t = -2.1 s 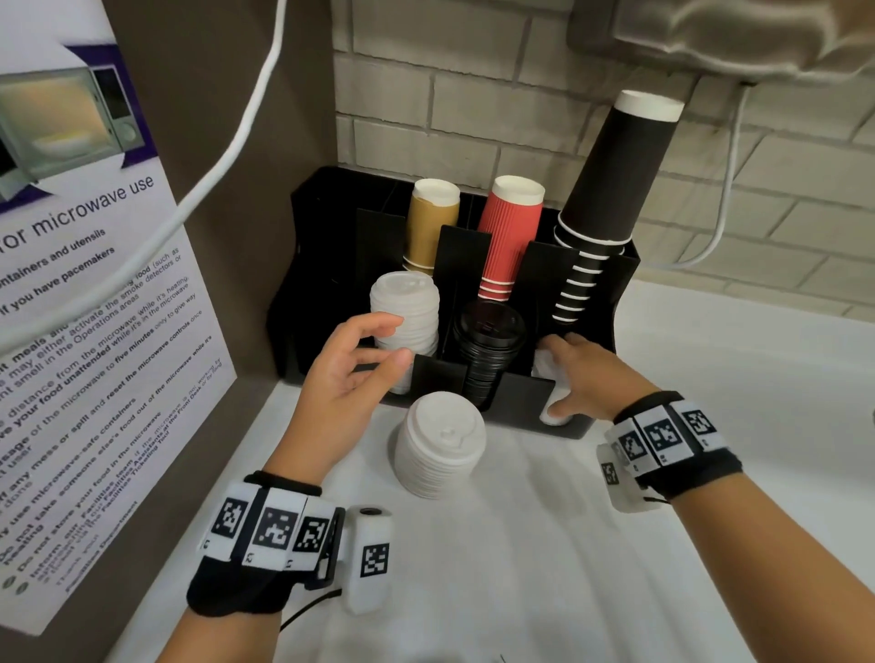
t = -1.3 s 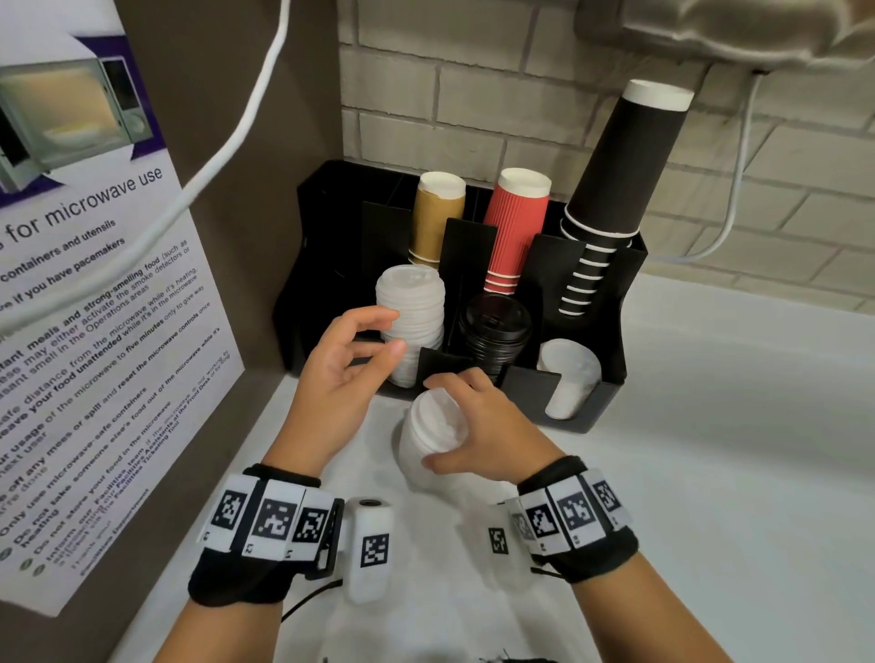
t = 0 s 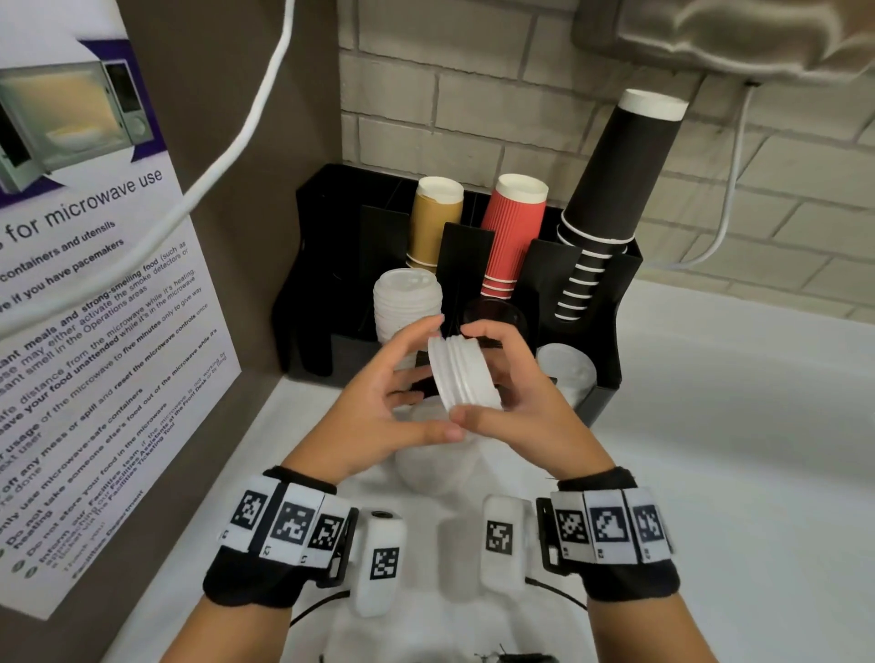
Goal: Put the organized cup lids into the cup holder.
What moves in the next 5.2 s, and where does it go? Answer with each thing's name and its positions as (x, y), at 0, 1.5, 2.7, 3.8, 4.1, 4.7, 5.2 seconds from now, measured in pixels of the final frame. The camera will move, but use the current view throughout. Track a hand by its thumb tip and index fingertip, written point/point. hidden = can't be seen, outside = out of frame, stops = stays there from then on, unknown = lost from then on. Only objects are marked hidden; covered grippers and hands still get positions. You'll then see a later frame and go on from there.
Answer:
small stack of white cup lids: (462, 375) (558, 352) (569, 361) (569, 361) (569, 361) (569, 361) hidden
small stack of white cup lids: hidden (442, 430) (427, 433) (460, 377) (462, 376) (587, 308) (567, 339)
left hand: (463, 437)/(445, 320) (406, 360)/(406, 325) (410, 361)/(409, 327) (470, 446)/(452, 323) (476, 450)/(457, 325) (415, 369)/(409, 325) (412, 363)/(412, 333)
right hand: (447, 414)/(460, 333) (560, 388)/(543, 326) (426, 478)/(409, 402) (449, 420)/(463, 336) (446, 422)/(460, 340) (568, 338)/(586, 274) (579, 377)/(547, 309)

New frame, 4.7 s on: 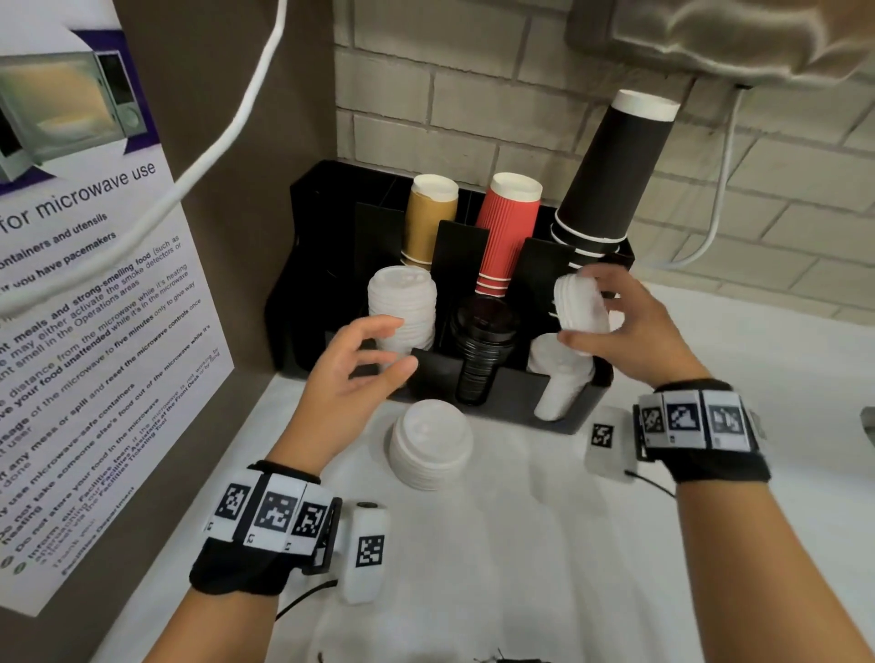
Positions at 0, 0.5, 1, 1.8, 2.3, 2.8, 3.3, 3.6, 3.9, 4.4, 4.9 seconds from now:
small stack of white cup lids: (580, 306) (560, 337) (552, 352) (562, 355) (562, 355) (562, 355) (562, 355) (562, 355) (562, 355) hidden hidden
small stack of white cup lids: (435, 433) (435, 433) (435, 433) (418, 439) (428, 414) (453, 382) (449, 382) (509, 343) (577, 303) (555, 341) (550, 350)
left hand: (409, 366)/(403, 322) (406, 360)/(407, 330) (402, 359)/(402, 332) (397, 363)/(398, 335) (403, 368)/(398, 336) (461, 452)/(445, 329) (468, 452)/(446, 328) (443, 411)/(416, 322) (399, 371)/(393, 330) (400, 371)/(399, 339) (397, 370)/(395, 339)
right hand: (561, 335)/(579, 272) (571, 374)/(541, 307) (549, 394)/(542, 319) (416, 484)/(403, 398) (422, 458)/(417, 371) (433, 426)/(449, 341) (436, 420)/(451, 341) (492, 369)/(523, 297) (562, 337)/(572, 271) (563, 376)/(541, 311) (552, 386)/(542, 312)

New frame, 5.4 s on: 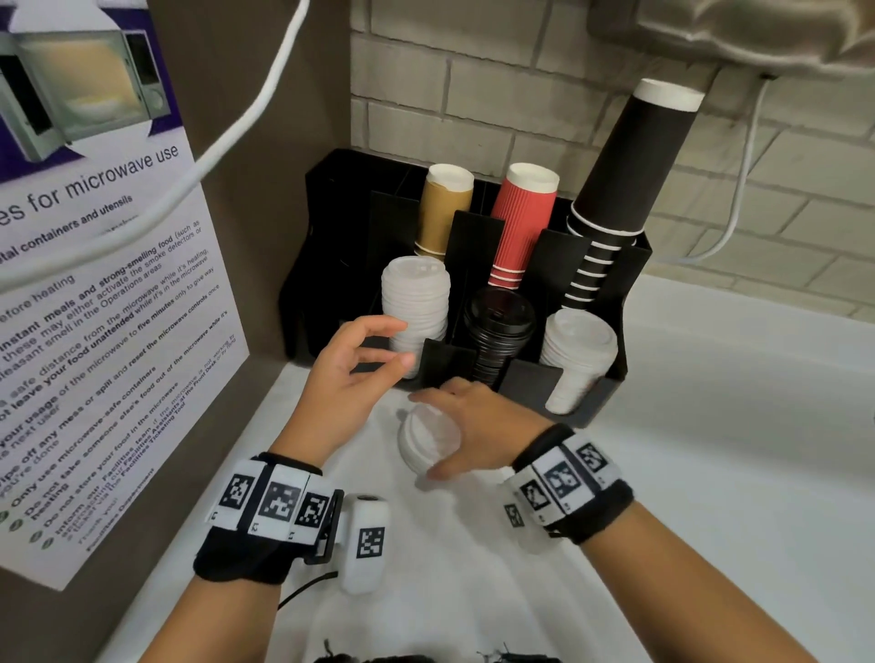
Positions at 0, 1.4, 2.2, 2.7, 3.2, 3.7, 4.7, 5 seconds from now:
small stack of white cup lids: (428, 435) (537, 324) (570, 335) (569, 336) (583, 335) stops
small stack of white cup lids: hidden (442, 442) (442, 442) (442, 442) (418, 441) (471, 381) (566, 332) (624, 314)
left hand: (408, 356)/(406, 327) (455, 396)/(426, 310) (416, 361)/(420, 334) (419, 358)/(423, 333) (418, 354)/(423, 332) (473, 440)/(462, 330) (460, 378)/(444, 317) (436, 353)/(432, 325)
right hand: (427, 478)/(411, 397) (507, 350)/(534, 276) (555, 353)/(558, 302) (549, 347)/(560, 304) (410, 490)/(402, 411) (451, 406)/(455, 338) (534, 356)/(561, 281) (598, 335)/(607, 276)

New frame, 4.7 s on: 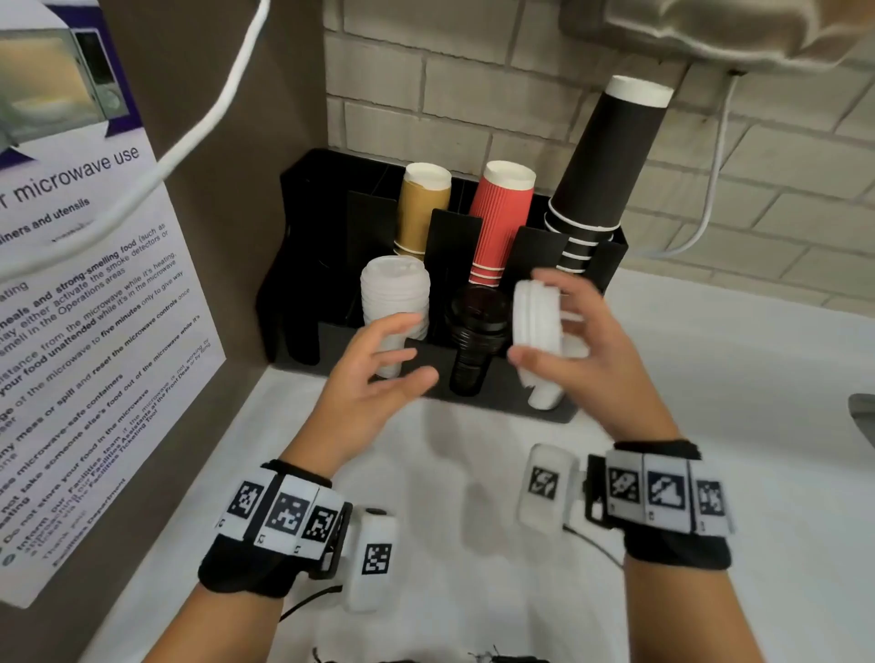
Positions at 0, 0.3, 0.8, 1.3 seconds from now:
small stack of white cup lids: (536, 328) (598, 309) (549, 325) (546, 326)
left hand: (436, 377)/(420, 316) (411, 352)/(408, 325) (410, 351)/(413, 331) (420, 354)/(424, 333)
right hand: (509, 352)/(534, 277) (575, 330)/(583, 271) (537, 341)/(539, 288) (528, 345)/(534, 289)

